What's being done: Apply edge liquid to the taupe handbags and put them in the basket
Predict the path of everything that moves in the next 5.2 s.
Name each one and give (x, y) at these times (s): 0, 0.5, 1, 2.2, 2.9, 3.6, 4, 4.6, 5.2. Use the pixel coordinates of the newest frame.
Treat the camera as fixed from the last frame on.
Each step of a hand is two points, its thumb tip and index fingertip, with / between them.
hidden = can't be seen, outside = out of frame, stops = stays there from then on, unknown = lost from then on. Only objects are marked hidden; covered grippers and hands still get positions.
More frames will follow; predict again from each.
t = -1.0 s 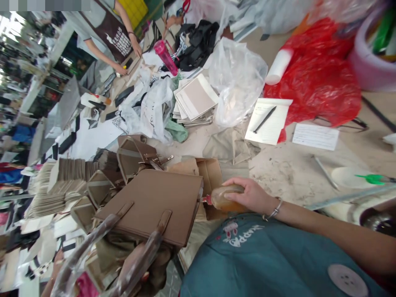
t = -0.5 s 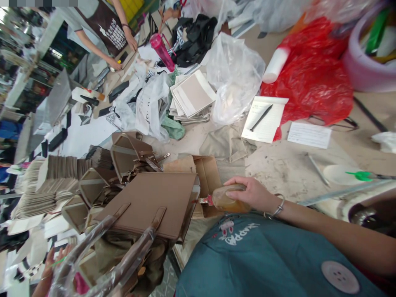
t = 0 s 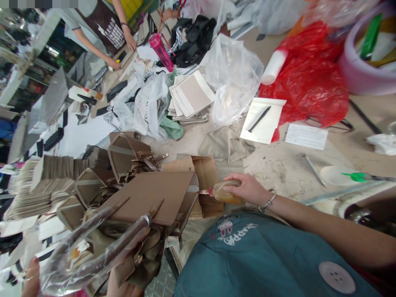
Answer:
squeeze bottle of amber edge liquid: (225, 192) (219, 190) (219, 189) (221, 182) (220, 173) (222, 157) (222, 155) (218, 153) (219, 163)
taupe handbag with wrapped handles: (144, 213) (148, 200) (146, 196) (149, 179) (153, 166) (153, 160) stops
left hand: (151, 239)/(143, 234) (154, 210)/(156, 206) (155, 198)/(156, 196) (158, 182)/(161, 179) (160, 167)/(164, 162) (159, 164)/(163, 159) stops
right hand: (225, 187)/(223, 184) (225, 194)/(219, 189) (230, 195)/(222, 193) (230, 186)/(224, 180) (231, 179)/(225, 174) (234, 167)/(226, 161) (234, 165)/(225, 160) (230, 163)/(225, 155) (230, 171)/(224, 165)

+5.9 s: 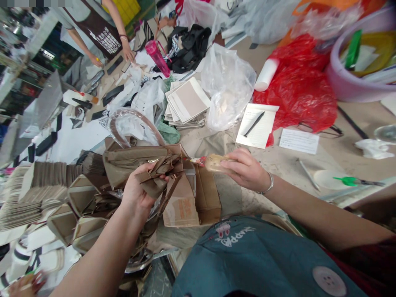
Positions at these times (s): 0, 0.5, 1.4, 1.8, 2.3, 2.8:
squeeze bottle of amber edge liquid: (214, 163) (217, 169) (214, 174) (216, 174) (217, 174) (218, 186)
taupe handbag with wrapped handles: (147, 165) (147, 166) (146, 170) (146, 171) (145, 174) hidden
left hand: (155, 168)/(158, 163) (156, 168)/(158, 163) (155, 171)/(156, 167) (154, 173)/(155, 169) (154, 176)/(155, 169) unknown
right hand: (226, 172)/(220, 166) (227, 175)/(220, 171) (223, 180)/(216, 175) (223, 179)/(218, 172) (221, 179)/(219, 171) (220, 188)/(217, 180)

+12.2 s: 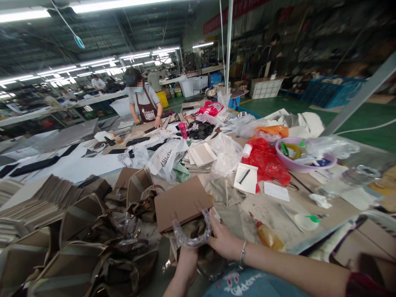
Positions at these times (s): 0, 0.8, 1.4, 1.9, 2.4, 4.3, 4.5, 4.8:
squeeze bottle of amber edge liquid: (268, 235) (268, 235) (268, 235) (268, 236) (268, 237) (221, 216) (228, 217) (237, 218)
taupe handbag with wrapped handles: (184, 213) (179, 215) (182, 223) (189, 218) (184, 220) (183, 222) (185, 219) (183, 219)
right hand: (206, 235)/(205, 208) (203, 215)/(198, 208) (205, 232)/(199, 215) (251, 218)/(246, 205) (269, 245)/(270, 233) (224, 227)/(215, 231) (233, 226)/(222, 221) (242, 226)/(226, 220)

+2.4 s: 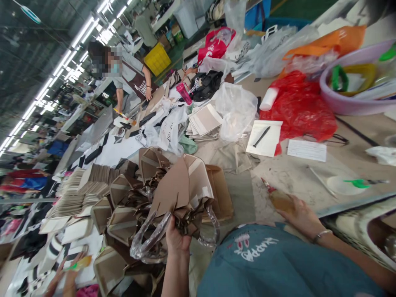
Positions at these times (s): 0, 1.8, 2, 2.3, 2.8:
squeeze bottle of amber edge liquid: (280, 200) (215, 192) (223, 193) (235, 192) (226, 198)
left hand: (173, 211)/(177, 207) (197, 218)/(202, 221) (194, 215)/(198, 220) (198, 218)/(200, 214) (198, 220)/(201, 214)
right hand: (279, 208)/(285, 196) (216, 201)/(208, 204) (226, 201)/(218, 194) (238, 199)/(226, 192) (228, 209)/(220, 195)

